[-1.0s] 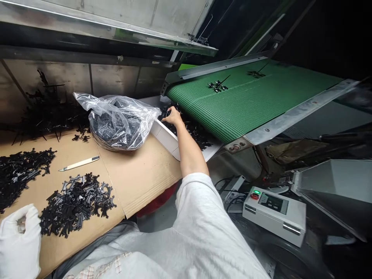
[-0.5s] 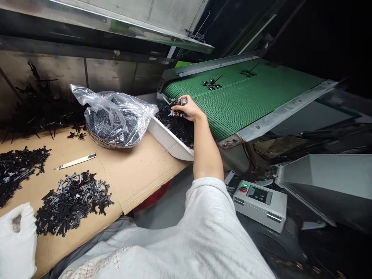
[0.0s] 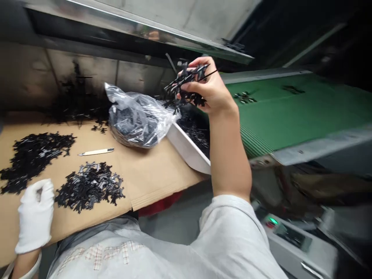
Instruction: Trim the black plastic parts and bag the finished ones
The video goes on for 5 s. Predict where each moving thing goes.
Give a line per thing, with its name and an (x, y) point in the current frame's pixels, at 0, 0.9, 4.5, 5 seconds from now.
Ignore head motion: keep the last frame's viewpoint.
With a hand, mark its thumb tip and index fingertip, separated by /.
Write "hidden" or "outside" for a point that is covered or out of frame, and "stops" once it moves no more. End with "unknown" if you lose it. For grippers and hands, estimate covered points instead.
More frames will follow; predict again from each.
bunch of black plastic sprues with parts: (186, 84) (58, 103) (38, 104) (38, 104)
right hand: (178, 91)/(191, 70) (26, 95)/(38, 88) (52, 192)/(40, 166) (38, 193)/(57, 194)

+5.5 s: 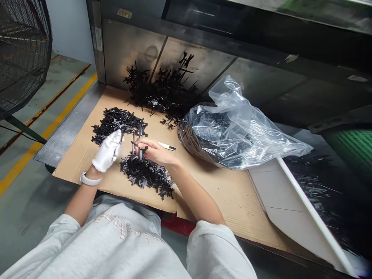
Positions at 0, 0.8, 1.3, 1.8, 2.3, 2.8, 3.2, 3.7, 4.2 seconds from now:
black plastic sprue: (137, 144) (137, 144) (125, 149) (134, 158) (196, 171) hidden hidden hidden (196, 172)
black plastic sprue: (169, 122) (169, 122) (169, 122) (169, 122) (169, 122) (168, 121) (168, 123) (155, 128) (138, 141)
left hand: (116, 128)/(119, 136) (88, 100)/(96, 108) unknown
right hand: (137, 145)/(137, 151) (139, 141)/(140, 145) (129, 149)/(127, 152) (138, 158)/(135, 162) (198, 168)/(193, 168) (174, 115)/(170, 117) (171, 116)/(169, 119) (163, 123)/(161, 131) (144, 134)/(139, 139)

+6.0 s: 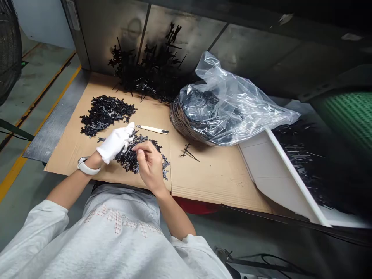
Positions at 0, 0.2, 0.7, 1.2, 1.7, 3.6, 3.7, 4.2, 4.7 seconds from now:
black plastic sprue: (133, 145) (162, 144) (198, 150) (195, 152) (195, 152) hidden hidden hidden hidden
black plastic sprue: (173, 36) (173, 36) (173, 36) (173, 36) (173, 36) (184, 22) (188, 9) (117, 105) (114, 124)
right hand: (139, 147)/(132, 151) (160, 141)/(154, 145) (199, 150)/(196, 150) (195, 153)/(206, 144) (116, 149)/(119, 140) (188, 29)/(181, 30) (193, 21)/(186, 22) (131, 116)/(128, 123) (120, 117)/(119, 126)

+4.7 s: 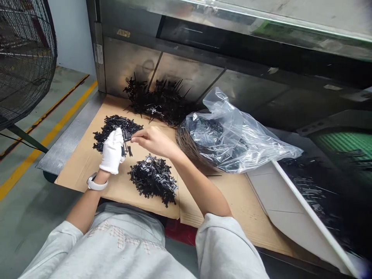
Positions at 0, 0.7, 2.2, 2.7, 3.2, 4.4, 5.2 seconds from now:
black plastic sprue: (127, 144) (130, 136) (212, 177) hidden hidden hidden hidden
black plastic sprue: hidden hidden hidden hidden (193, 75) (145, 150) (129, 150)
left hand: (118, 132)/(123, 130) (107, 126)/(107, 128) (106, 132)/(100, 128) (100, 130)/(101, 127) (81, 133)/(82, 129) (117, 129)/(118, 133) (123, 139)/(125, 144)
right hand: (134, 139)/(132, 146) (132, 133)/(133, 144) (209, 175)/(207, 180) (183, 132)/(180, 134) (197, 68)/(186, 75) (148, 146)/(144, 152) (133, 150)/(128, 155)

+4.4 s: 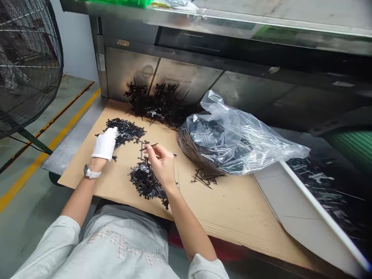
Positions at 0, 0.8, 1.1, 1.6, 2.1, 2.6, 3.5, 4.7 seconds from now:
black plastic sprue: (144, 150) (129, 150) (132, 154) (202, 166) (214, 179) hidden hidden hidden
black plastic sprue: hidden hidden hidden hidden hidden hidden (159, 135) (145, 154)
black plastic sprue: hidden hidden hidden hidden hidden hidden (165, 120) (217, 202)
left hand: (118, 131)/(119, 135) (123, 139)/(125, 145) (125, 140)/(131, 151) (115, 129)/(110, 135) (111, 129)/(106, 125) (104, 129)/(99, 124) (135, 130)/(136, 127) (143, 156)/(137, 155)
right hand: (146, 146)/(143, 152) (131, 149)/(127, 154) (139, 146)/(139, 156) (196, 162)/(193, 167) (214, 177)/(217, 177) (183, 100)/(180, 99) (167, 106)/(171, 111) (247, 205)/(249, 205)

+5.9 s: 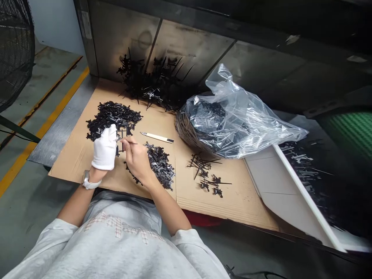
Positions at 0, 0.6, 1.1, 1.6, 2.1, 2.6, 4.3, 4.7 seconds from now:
black plastic sprue: (211, 184) (211, 184) (211, 184) (211, 184) (211, 184) (211, 184) (253, 178) (135, 139)
left hand: (114, 131)/(117, 130) (115, 129)/(118, 133) (104, 122)/(102, 126) (102, 118)/(103, 125) (103, 122)/(101, 128) (111, 125)/(114, 129) (85, 101)/(106, 111) (125, 125)/(129, 139)
right hand: (124, 140)/(120, 147) (122, 138)/(118, 144) (130, 136)/(125, 139) (127, 131)/(127, 138) (126, 133)/(126, 140) (119, 135)/(119, 142) (269, 185)/(257, 183) (145, 146)/(138, 147)

